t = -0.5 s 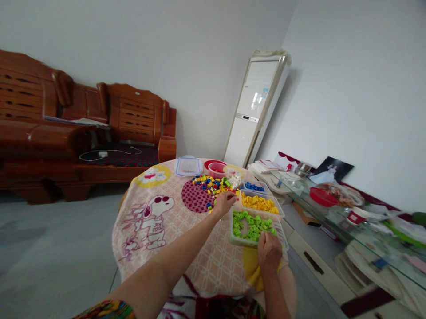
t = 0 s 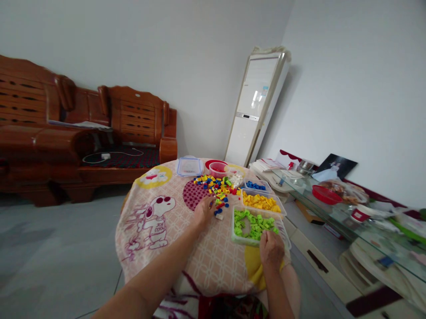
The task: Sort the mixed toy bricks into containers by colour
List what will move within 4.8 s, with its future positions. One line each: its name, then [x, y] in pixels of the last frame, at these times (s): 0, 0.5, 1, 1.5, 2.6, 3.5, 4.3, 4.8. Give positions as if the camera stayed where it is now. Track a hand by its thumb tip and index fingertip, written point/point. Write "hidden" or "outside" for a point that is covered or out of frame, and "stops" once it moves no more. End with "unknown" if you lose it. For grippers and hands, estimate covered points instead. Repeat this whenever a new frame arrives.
left hand: [215, 203]/[218, 200] [214, 210]/[215, 209] [221, 205]/[224, 204] [231, 197]/[235, 188] [207, 187]/[208, 189] stops
right hand: [265, 232]/[263, 239] [265, 232]/[263, 238] [265, 232]/[263, 238] [265, 232]/[262, 239] [240, 243]/[245, 242] [221, 216]/[217, 212] [225, 212]/[220, 206] [234, 191]/[232, 189]

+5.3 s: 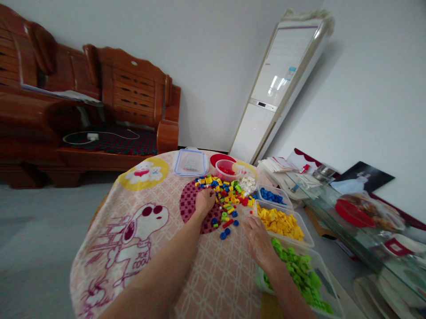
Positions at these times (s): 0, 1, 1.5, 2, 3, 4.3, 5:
round blue brick: [236, 223] [236, 223] [236, 223] [236, 223] [236, 223] [238, 210] hidden
right hand: [248, 231]/[239, 225] [239, 214]/[234, 209] [242, 211]/[240, 208] [242, 206]/[240, 201] [250, 200]/[246, 197] [238, 212]/[235, 208] [249, 200]/[247, 197]

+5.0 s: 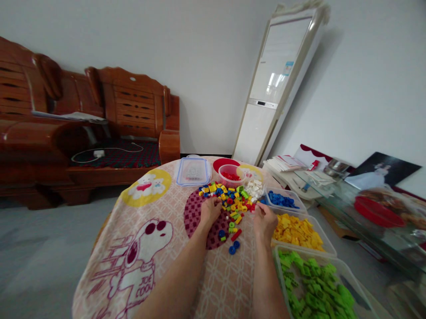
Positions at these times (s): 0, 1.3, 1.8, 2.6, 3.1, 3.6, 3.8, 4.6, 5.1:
right hand: [257, 208]/[254, 205] [230, 247]/[229, 239] [236, 216]/[233, 216] [243, 215]/[241, 217] [243, 216]/[242, 216] [265, 201]/[273, 197] [252, 204]/[249, 202] [232, 220]/[231, 225] [263, 202]/[274, 196]

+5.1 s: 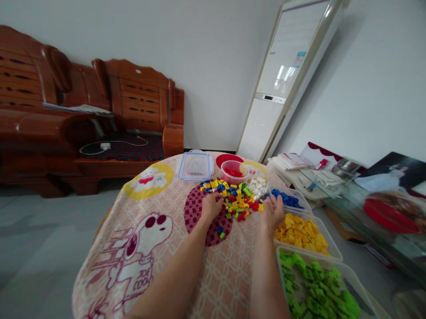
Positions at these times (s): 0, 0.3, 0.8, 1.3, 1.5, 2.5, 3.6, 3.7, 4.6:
right hand: [266, 199]/[278, 194] [247, 203]/[244, 202] [221, 232]/[220, 230] [221, 231]/[222, 229] [225, 217]/[227, 217] [261, 202]/[264, 193] [250, 198]/[253, 201] [250, 197]/[252, 200] [250, 199]/[256, 200]

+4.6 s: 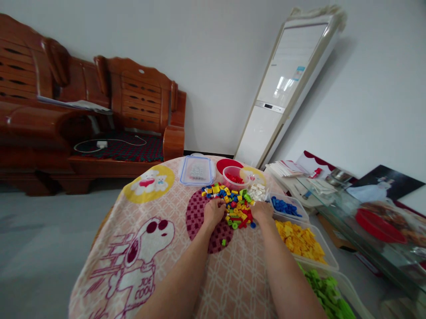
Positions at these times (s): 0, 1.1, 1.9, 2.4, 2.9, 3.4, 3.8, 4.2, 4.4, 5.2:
right hand: [250, 205]/[257, 207] [254, 207]/[251, 208] [255, 206]/[252, 209] [257, 208]/[253, 211] [253, 211]/[250, 214] [256, 221]/[249, 219] [248, 231]/[244, 224] [252, 230]/[248, 220] [252, 227]/[249, 219] [246, 214]/[246, 211]

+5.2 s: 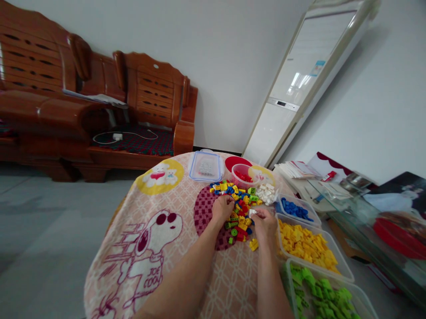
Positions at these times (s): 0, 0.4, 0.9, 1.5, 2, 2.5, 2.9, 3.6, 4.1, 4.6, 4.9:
white brick piece: [252, 213] [249, 208] [247, 212] [243, 206] [246, 207] hidden hidden hidden hidden hidden hidden
small blue brick: hidden hidden hidden [255, 221] [255, 221] [255, 221] [255, 221] [255, 221] [260, 213] hidden hidden
left hand: [232, 203]/[234, 204] [247, 208]/[250, 205] [249, 209]/[247, 210] [245, 203]/[244, 203] [247, 206]/[247, 205] [236, 197]/[236, 196] [236, 199]/[237, 198] [233, 198]/[235, 197] [230, 198]/[232, 196] stops
right hand: [254, 214]/[254, 210] [249, 209]/[251, 208] [250, 211]/[251, 208] [272, 191]/[280, 187] [246, 208]/[244, 206] [274, 187]/[280, 181] [285, 214]/[282, 208] [272, 226]/[266, 226] [263, 216]/[259, 214] [282, 203]/[280, 204] [252, 216]/[251, 221]

